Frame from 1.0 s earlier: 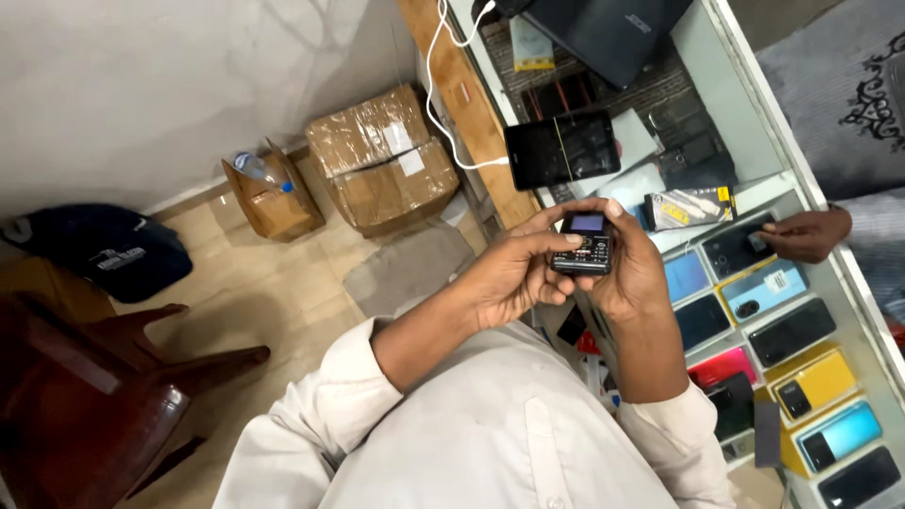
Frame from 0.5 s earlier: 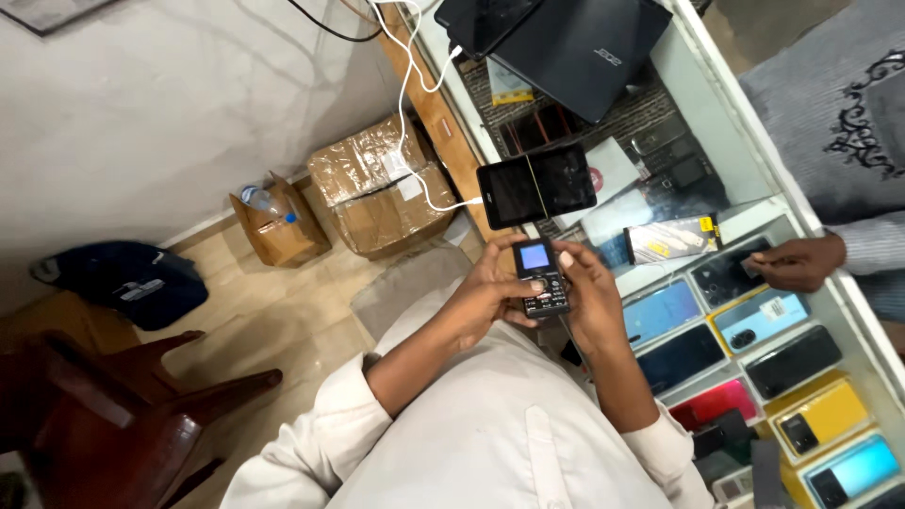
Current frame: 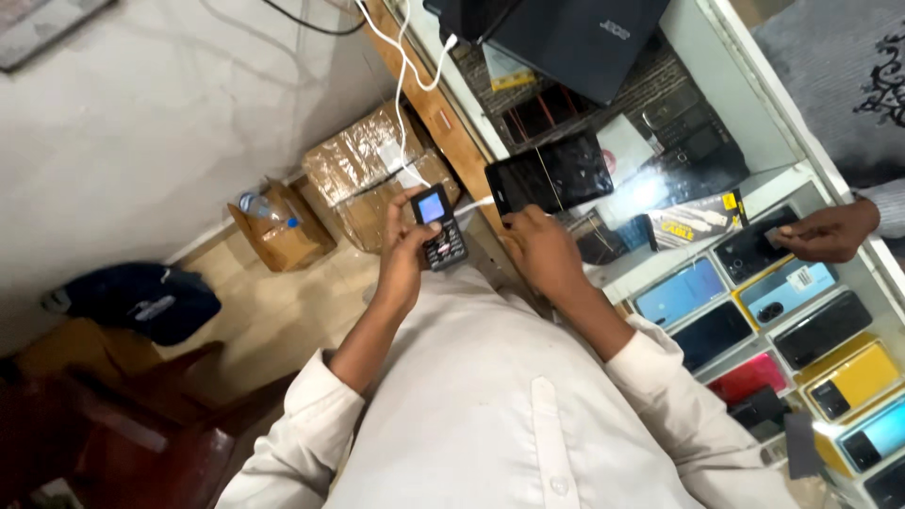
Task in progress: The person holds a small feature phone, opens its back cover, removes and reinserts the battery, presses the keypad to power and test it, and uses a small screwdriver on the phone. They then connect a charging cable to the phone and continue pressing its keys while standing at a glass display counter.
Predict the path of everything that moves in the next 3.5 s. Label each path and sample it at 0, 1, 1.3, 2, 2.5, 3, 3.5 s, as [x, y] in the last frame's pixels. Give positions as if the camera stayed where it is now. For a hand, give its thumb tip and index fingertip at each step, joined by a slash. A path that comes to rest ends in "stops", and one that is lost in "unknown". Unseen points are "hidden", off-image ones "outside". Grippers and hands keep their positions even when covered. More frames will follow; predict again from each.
small black feature phone: [438, 228] [431, 231] [426, 213] [447, 128] [419, 112] [420, 114] [423, 127]
white charging cable: [410, 168] [446, 176] [395, 159] [449, 226] [473, 233] [469, 225] [459, 246]
left hand: [435, 231]/[420, 191] [434, 229]/[426, 190] [428, 208]/[415, 172] [431, 115]/[424, 101] [418, 107]/[373, 74] [432, 122]/[368, 68] [435, 132]/[388, 79]
right hand: [503, 240]/[506, 220] [516, 199]/[516, 193] [490, 204]/[491, 193] [474, 168]/[475, 152] [466, 174]/[465, 171] [468, 183]/[465, 187] [452, 194]/[449, 199]

